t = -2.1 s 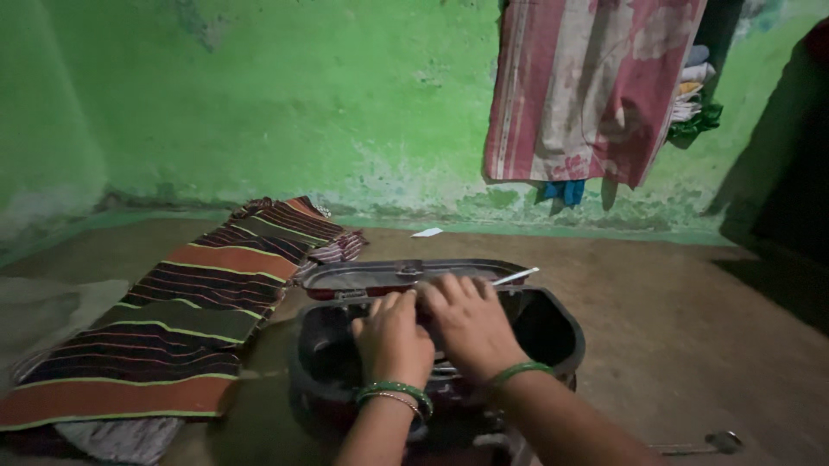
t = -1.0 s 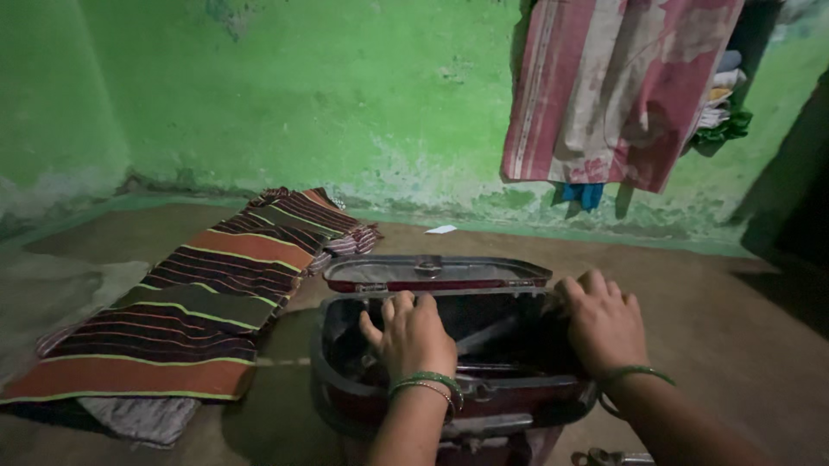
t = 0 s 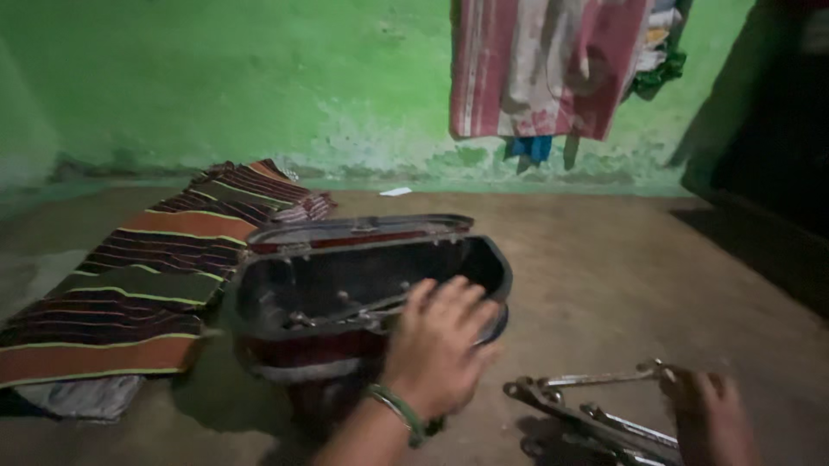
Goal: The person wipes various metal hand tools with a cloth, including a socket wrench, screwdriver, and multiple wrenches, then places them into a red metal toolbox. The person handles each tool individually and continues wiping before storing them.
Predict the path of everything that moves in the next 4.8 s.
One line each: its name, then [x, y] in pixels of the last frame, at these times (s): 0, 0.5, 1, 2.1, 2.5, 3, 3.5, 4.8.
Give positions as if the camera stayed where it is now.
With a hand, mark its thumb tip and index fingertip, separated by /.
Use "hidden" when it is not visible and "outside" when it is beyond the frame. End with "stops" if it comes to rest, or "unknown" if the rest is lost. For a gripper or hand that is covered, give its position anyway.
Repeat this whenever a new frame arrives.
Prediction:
small pale pink wiping rag: [668, 378] [668, 399] [666, 394] [631, 365] [587, 359] [560, 369] [533, 390] [513, 418]
metal socket wrench: hidden [586, 431] [625, 409] [602, 358] [569, 353] [555, 394] [555, 384] [544, 369]
left hand: [495, 351]/[483, 318] [554, 450]/[552, 436] [614, 408]/[615, 406] [582, 332]/[585, 329] [555, 330]/[556, 329] [553, 356]/[548, 354] [548, 354]/[544, 344] [531, 344]/[529, 342]
right hand: [676, 396]/[672, 375] [663, 410]/[666, 392] [660, 403]/[664, 383] [634, 370]/[630, 348] [584, 364]/[578, 346] [556, 378]/[534, 354] [534, 393]/[524, 371] [510, 427]/[510, 407]

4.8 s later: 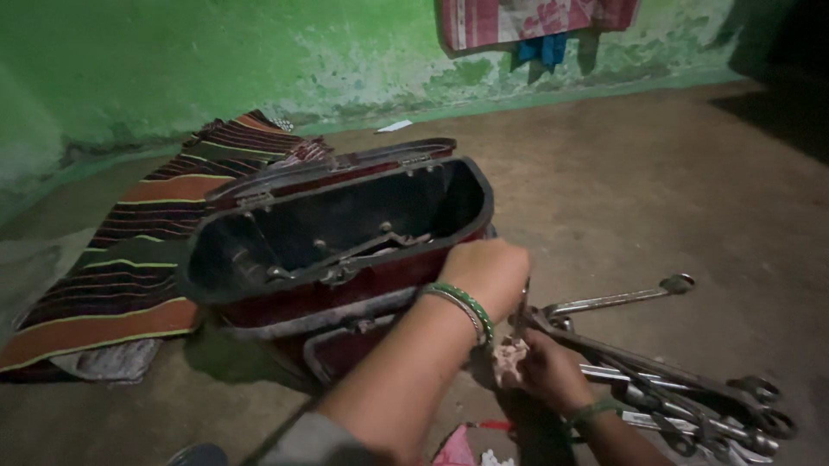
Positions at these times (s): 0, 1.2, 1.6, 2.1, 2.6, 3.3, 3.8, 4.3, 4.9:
small pale pink wiping rag: [510, 359] [507, 367] [534, 306] [515, 354] [533, 292] [520, 304] [523, 295] [518, 322] [508, 363]
metal socket wrench: [521, 311] [517, 324] [517, 329] [523, 321] [515, 329] [517, 325] [514, 325] [518, 308] [512, 326]
left hand: [508, 283]/[508, 281] [512, 288]/[510, 286] [512, 284]/[511, 281] [515, 287]/[512, 282] [527, 290]/[511, 287] [504, 286]/[517, 286] [506, 284]/[510, 286] [504, 288]/[503, 290] [508, 302]/[509, 303]
right hand: [506, 367]/[507, 348] [513, 375]/[516, 357] [536, 297]/[522, 290] [520, 352]/[511, 333] [536, 294]/[535, 276] [531, 308]/[527, 277] [538, 297]/[535, 274] [520, 325]/[512, 313] [503, 363]/[511, 356]

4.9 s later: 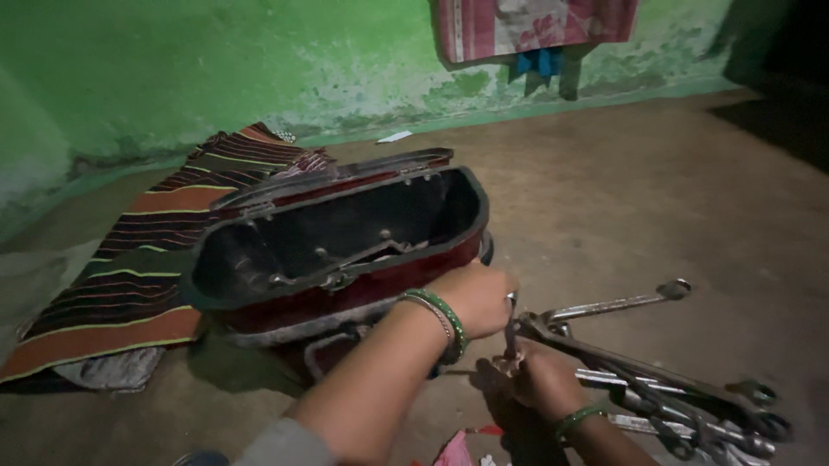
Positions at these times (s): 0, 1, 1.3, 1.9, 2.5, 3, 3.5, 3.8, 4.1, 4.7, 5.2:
small pale pink wiping rag: [506, 366] [547, 281] [590, 272] [593, 262] [586, 275] [567, 286] [578, 297] [577, 284] [566, 280] [577, 294] [565, 295]
metal socket wrench: [510, 329] [505, 241] [519, 228] [513, 228] [514, 232] [513, 239] stops
left hand: [505, 305]/[506, 306] [469, 249]/[467, 241] [502, 236]/[479, 233] [503, 234]/[483, 234] [500, 239]/[479, 236] [498, 250]/[474, 243] stops
right hand: [501, 367]/[509, 359] [557, 291]/[555, 256] [605, 254]/[590, 251] [623, 226]/[603, 225] [583, 272]/[584, 248] [577, 269]/[584, 253] [594, 273]/[577, 270] [589, 274]/[587, 263] [579, 267]/[565, 248] [582, 299]/[580, 267] [592, 264]/[572, 261]

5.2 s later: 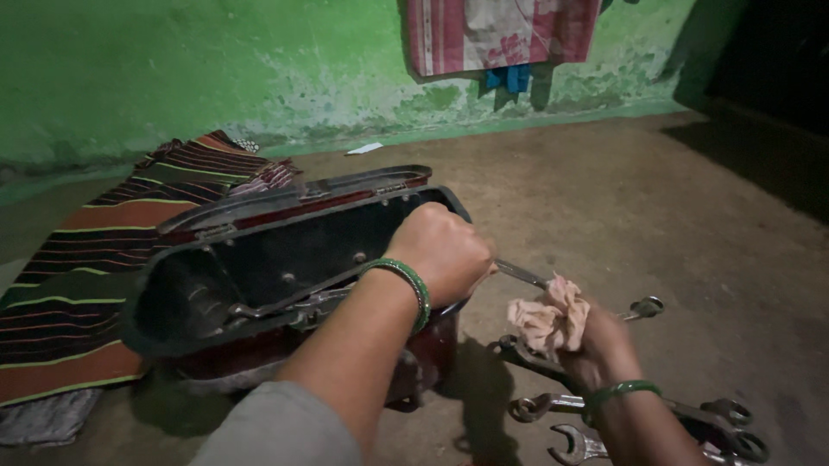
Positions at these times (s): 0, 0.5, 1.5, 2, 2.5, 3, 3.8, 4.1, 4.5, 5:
small pale pink wiping rag: [549, 320] [562, 308] [569, 311] [565, 329] [562, 297] [526, 297] [509, 289] [496, 292] [537, 292] [601, 267]
left hand: [487, 274]/[464, 268] [489, 276]/[462, 271] [490, 275]/[463, 271] [485, 278]/[462, 275] [484, 268]/[464, 267] [481, 269]/[459, 271] [482, 274]/[468, 251] stops
right hand: [576, 287]/[555, 284] [562, 305]/[565, 284] [573, 306]/[575, 288] [580, 299]/[558, 313] [595, 291]/[570, 275] [540, 279]/[531, 260] [534, 300]/[510, 253] [530, 314]/[499, 250] [553, 300]/[543, 274] [616, 280]/[618, 259]

